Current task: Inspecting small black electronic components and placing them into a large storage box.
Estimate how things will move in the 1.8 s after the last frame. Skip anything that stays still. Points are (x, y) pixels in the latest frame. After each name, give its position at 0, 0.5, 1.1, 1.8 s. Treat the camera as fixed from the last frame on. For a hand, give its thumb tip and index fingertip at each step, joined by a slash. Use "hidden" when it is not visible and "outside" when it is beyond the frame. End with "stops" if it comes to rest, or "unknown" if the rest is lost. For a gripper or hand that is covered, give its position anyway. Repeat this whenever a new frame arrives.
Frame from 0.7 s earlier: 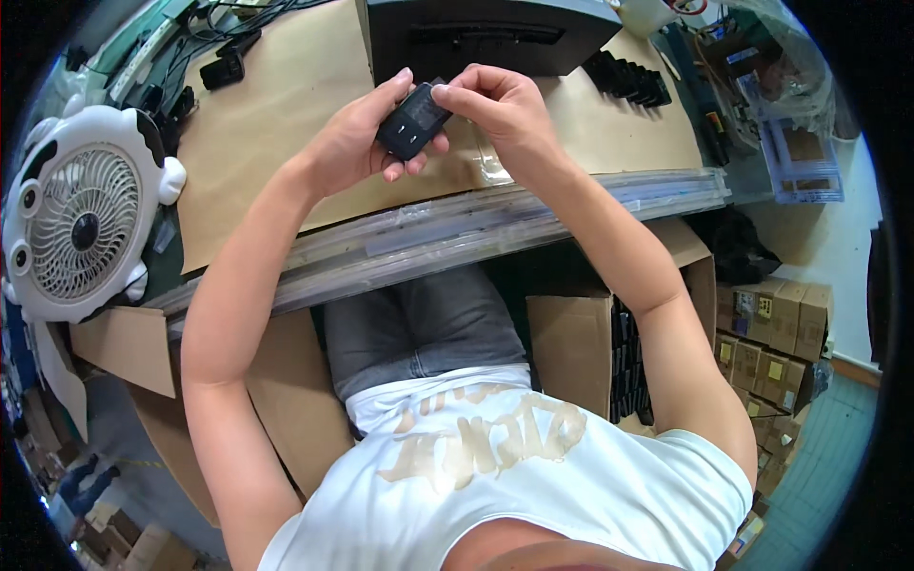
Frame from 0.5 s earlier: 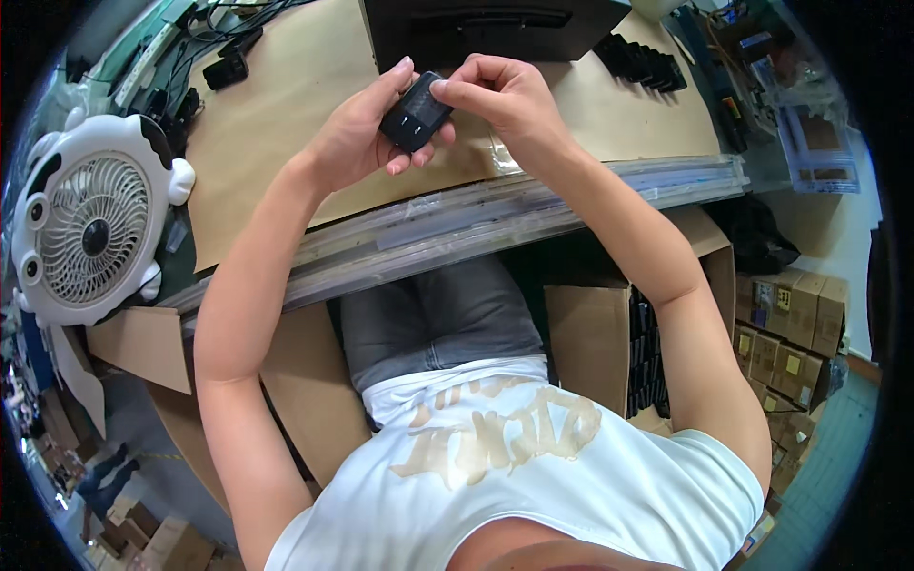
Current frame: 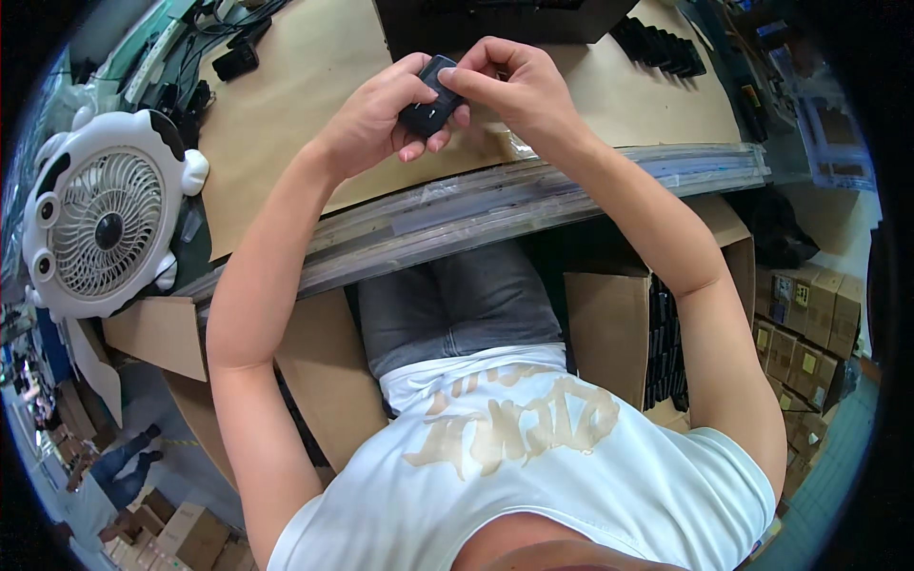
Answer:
black plug-in power adapter: (433, 97) (426, 89) (434, 86) (647, 59)
left hand: (430, 89)/(452, 88) (421, 73)/(451, 71) (411, 42)/(453, 72) (449, 73)/(474, 111)
right hand: (451, 82)/(458, 88) (442, 83)/(458, 77) (472, 58)/(476, 43) (649, 60)/(658, 65)

